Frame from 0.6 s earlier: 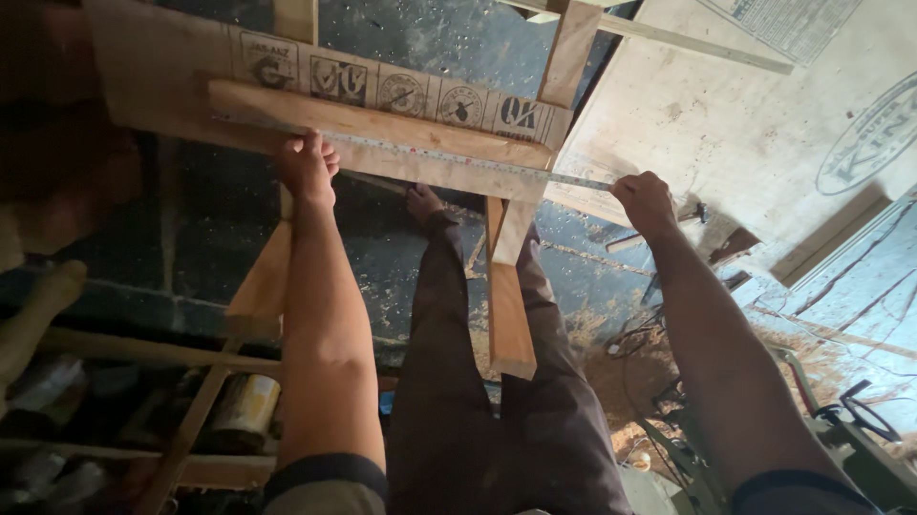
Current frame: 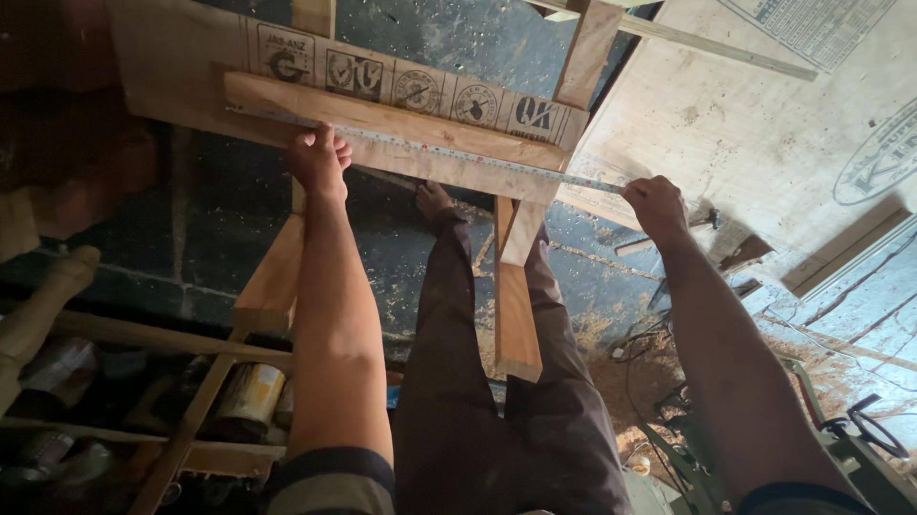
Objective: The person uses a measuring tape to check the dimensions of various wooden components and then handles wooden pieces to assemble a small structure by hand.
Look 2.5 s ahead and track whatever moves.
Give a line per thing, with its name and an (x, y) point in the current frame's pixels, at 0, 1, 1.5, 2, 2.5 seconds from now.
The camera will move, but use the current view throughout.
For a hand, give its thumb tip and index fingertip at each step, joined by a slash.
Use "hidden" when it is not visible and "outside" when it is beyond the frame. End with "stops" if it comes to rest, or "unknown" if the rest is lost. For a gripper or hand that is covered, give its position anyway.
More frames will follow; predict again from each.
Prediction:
measuring tape: (434, 149) (451, 161) (453, 143) (449, 150) (513, 243)
left hand: (327, 119)/(326, 140) (328, 130)/(324, 133) (338, 114)/(341, 129) (337, 119)/(338, 128) (502, 257)/(500, 261)
right hand: (622, 191)/(626, 190) (610, 184)/(615, 186) (615, 181)/(623, 183) (612, 195)/(611, 193) (541, 263)/(543, 260)

